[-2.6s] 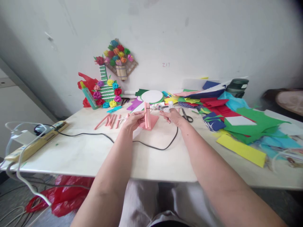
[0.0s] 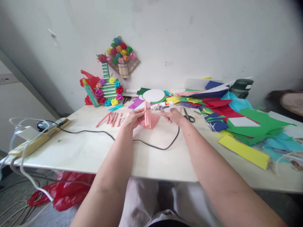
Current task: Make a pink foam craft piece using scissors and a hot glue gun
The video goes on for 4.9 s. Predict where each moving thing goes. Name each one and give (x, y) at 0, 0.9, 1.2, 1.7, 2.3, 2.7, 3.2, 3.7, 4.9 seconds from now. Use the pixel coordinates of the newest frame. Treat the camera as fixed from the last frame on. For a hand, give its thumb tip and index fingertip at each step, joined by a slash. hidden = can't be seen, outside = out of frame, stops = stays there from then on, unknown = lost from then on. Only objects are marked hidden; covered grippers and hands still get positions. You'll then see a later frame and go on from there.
partly rolled pink foam piece: (148, 115) (147, 114) (147, 114) (145, 114) (143, 113) (142, 113) stops
white hot glue gun: (164, 108) (164, 108) (165, 108) (163, 109) (161, 110) stops
left hand: (145, 112)/(148, 108) (145, 112)/(146, 107) (145, 112)/(147, 108) (143, 111)/(145, 107) (142, 110)/(143, 107) (141, 110)/(142, 106) (140, 109)/(141, 106) stops
right hand: (159, 113)/(164, 115) (159, 115)/(163, 116) (158, 114)/(164, 116) (158, 116)/(164, 118) (158, 118)/(163, 119) (157, 118)/(162, 119) (157, 119)/(160, 119) (156, 120)/(159, 120) (156, 119)/(158, 118)

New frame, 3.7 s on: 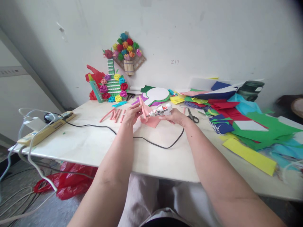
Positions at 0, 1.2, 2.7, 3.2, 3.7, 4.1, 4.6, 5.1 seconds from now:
partly rolled pink foam piece: (143, 110) (144, 110) (147, 112) (153, 116) (155, 117) (155, 119) (156, 121) (157, 121)
white hot glue gun: (163, 110) (163, 110) (171, 114) hidden hidden hidden hidden hidden
left hand: (143, 106)/(143, 102) (142, 107)/(143, 103) (145, 107)/(146, 103) (152, 113)/(154, 109) (154, 116)/(156, 112) (154, 117)/(156, 113) (155, 118)/(157, 114) (156, 119)/(159, 114)
right hand: (159, 119)/(162, 118) (159, 117)/(161, 116) (175, 116)/(176, 113) (165, 111)/(164, 104) (163, 112)/(162, 113) (163, 112)/(166, 115) (163, 112)/(163, 115) (160, 110)/(164, 114)

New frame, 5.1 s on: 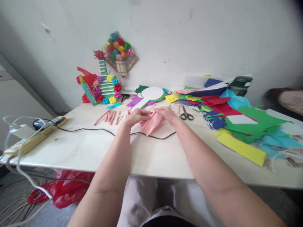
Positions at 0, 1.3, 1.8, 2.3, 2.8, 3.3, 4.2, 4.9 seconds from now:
partly rolled pink foam piece: (152, 121) (151, 118) (150, 117) (149, 115) (148, 115) (148, 113) (149, 116) (148, 117)
left hand: (151, 119)/(154, 114) (148, 116)/(149, 112) (146, 113)/(147, 112) (145, 111)/(145, 112) (143, 109)/(143, 111) (141, 103)/(144, 107) (143, 107)/(144, 108) unknown
right hand: (155, 110)/(159, 113) (155, 109)/(154, 111) (157, 109)/(157, 110) (158, 108)/(159, 107) (158, 109)/(159, 108) (159, 108)/(160, 106) (157, 110)/(158, 108) (156, 112)/(157, 109)

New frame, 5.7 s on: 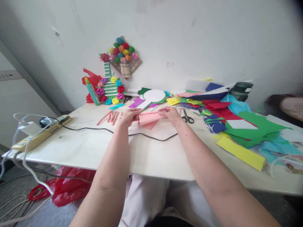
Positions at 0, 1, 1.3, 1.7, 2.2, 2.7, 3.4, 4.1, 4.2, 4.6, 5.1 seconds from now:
left hand: (143, 111)/(142, 111) (152, 114)/(146, 118) (153, 114)/(146, 119) (147, 111)/(141, 116) (148, 113)/(148, 113) (150, 114)/(151, 112) (146, 114)/(145, 113) (141, 107)/(142, 111) (144, 109)/(144, 113) (146, 115)/(148, 113) (147, 117)/(149, 113)
right hand: (158, 113)/(159, 111) (154, 114)/(153, 115) (153, 117)/(152, 119) (157, 112)/(156, 112) (158, 111)/(158, 112) (157, 112)/(157, 112) (158, 111)/(159, 112) (159, 111)/(160, 111) (159, 111)/(160, 112) (157, 113)/(157, 113) (157, 113)/(158, 113)

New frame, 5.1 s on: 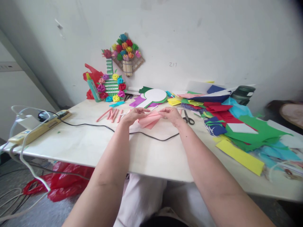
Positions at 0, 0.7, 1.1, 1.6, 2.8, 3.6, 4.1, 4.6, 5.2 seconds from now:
partly rolled pink foam piece: (150, 119) (150, 118) (149, 119) (149, 119) (150, 114) (149, 112) (149, 111) (148, 110) (145, 109)
black-handled scissors: (187, 118) (187, 118) (187, 118) (187, 118) (187, 118) (186, 115) (186, 113) (184, 112) (168, 112)
left hand: (148, 116)/(150, 112) (148, 114)/(148, 115) (151, 116)/(150, 115) (149, 114)/(147, 114) (149, 109)/(148, 113) (147, 109)/(148, 110) (147, 109)/(147, 110) (146, 108)/(146, 109) (143, 108)/(143, 108)
right hand: (159, 113)/(159, 112) (158, 112)/(158, 112) (154, 115)/(152, 115) (157, 113)/(157, 115) unknown

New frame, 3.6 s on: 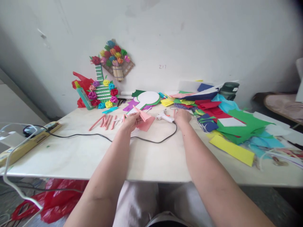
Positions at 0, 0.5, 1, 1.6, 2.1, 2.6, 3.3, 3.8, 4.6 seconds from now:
black-handled scissors: (179, 115) (179, 113) (176, 113) (159, 115) (160, 120) (159, 121) (158, 121) (155, 121) (153, 121)
left hand: (140, 113)/(142, 114) (140, 113)/(140, 113) (139, 112)/(139, 113) stops
right hand: (176, 113)/(177, 113) (180, 119)/(181, 116) (176, 114)/(178, 111) (159, 115)/(160, 118) (161, 119)/(160, 123) (160, 122)/(161, 125) (157, 121)/(158, 124) (154, 119)/(155, 123) (151, 121)/(154, 125)

